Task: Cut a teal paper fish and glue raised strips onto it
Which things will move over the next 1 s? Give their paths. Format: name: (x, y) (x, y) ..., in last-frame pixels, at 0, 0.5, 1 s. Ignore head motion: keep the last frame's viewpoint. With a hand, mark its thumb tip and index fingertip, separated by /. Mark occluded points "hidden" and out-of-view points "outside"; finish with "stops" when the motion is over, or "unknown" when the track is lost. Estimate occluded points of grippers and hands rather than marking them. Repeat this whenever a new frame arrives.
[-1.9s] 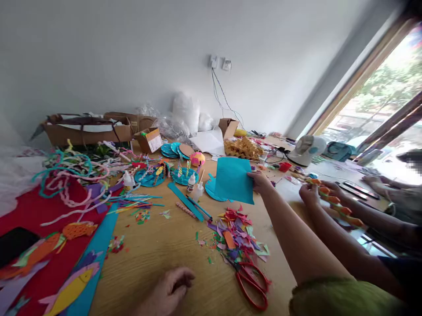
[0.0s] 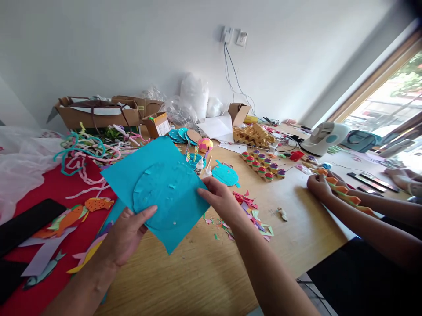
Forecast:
red-handled scissors: (250, 253) (250, 253) (238, 248)
right hand: (200, 189)/(200, 189) (252, 256)/(249, 252) (248, 256)/(241, 255)

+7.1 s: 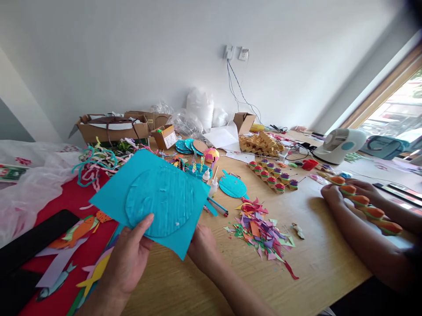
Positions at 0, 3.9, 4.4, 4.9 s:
teal paper sheet with round disc: (156, 200) hidden hidden (133, 207)

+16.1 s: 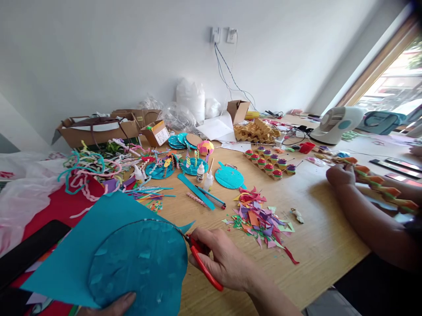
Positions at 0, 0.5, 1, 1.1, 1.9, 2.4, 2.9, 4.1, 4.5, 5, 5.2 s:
teal paper sheet with round disc: hidden hidden (120, 263) (120, 264) (120, 262) (121, 263) (123, 264) (120, 271) (119, 273) stops
red-handled scissors: (196, 251) (196, 253) (196, 253) (196, 254) (195, 252) (196, 253) (193, 252) (192, 256) (191, 257) (188, 260) (188, 260)
right hand: (187, 256)/(197, 255) (185, 259)/(199, 260) (188, 259)/(197, 261) (187, 260)/(197, 261) (189, 255)/(199, 258) (188, 259)/(194, 259) (184, 259)/(196, 258) (184, 265)/(196, 263) stops

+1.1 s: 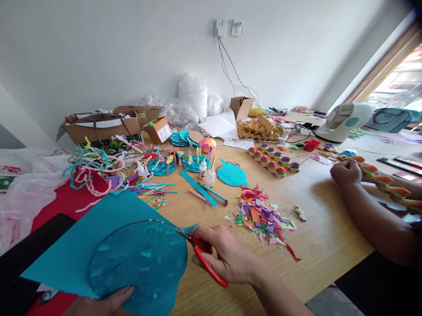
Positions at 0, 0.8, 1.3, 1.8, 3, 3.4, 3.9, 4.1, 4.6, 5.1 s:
teal paper sheet with round disc: (124, 256) (124, 255) (125, 256) (127, 257) (124, 263) (124, 265) (126, 266) (126, 267) stops
red-handled scissors: (198, 248) (197, 247) (199, 248) (196, 246) (194, 250) (193, 251) (191, 254) stops
left hand: (137, 273)/(139, 244) (126, 275)/(135, 242) (123, 276)/(133, 243) (134, 274)/(136, 242) (130, 281)/(132, 243) (129, 280)/(129, 238) (129, 283)/(134, 247) (129, 286)/(137, 250) (131, 283)/(133, 247) (130, 281)/(138, 247)
right hand: (190, 254)/(199, 256) (191, 249)/(201, 252) (190, 253)/(196, 254) (187, 253)/(198, 252) (186, 259)/(198, 257) (185, 259)/(194, 257) (184, 260)/(196, 258) (184, 259)/(196, 259) (184, 264)/(193, 258) (185, 262)/(194, 262)

